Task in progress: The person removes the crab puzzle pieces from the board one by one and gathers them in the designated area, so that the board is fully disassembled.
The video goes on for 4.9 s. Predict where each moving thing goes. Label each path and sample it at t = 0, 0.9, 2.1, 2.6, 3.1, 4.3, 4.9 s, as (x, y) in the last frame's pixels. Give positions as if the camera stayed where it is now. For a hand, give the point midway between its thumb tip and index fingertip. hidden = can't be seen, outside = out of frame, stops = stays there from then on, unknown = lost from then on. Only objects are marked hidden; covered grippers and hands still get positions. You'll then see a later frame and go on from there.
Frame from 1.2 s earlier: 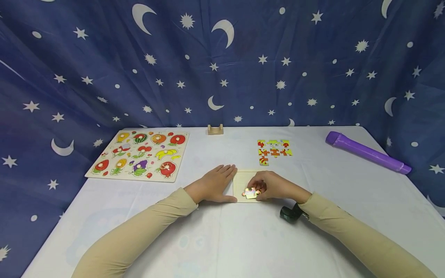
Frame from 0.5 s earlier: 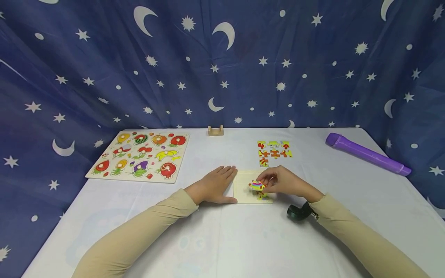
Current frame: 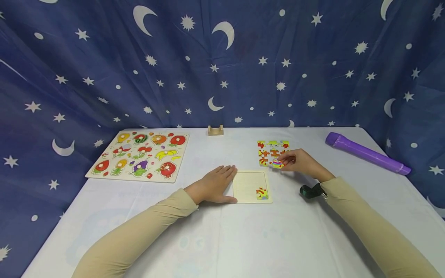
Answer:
right hand: (279, 166) (279, 164) (276, 167) (264, 189) (260, 195) stops

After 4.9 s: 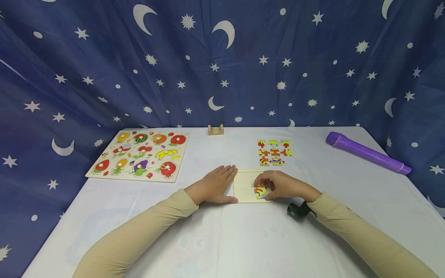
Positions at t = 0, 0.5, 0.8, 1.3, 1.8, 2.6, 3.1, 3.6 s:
yellow and red jigsaw corner piece: (260, 192) (265, 185) (273, 176) (288, 165) stops
right hand: (259, 193) (264, 185) (273, 177) (288, 166) (291, 161) stops

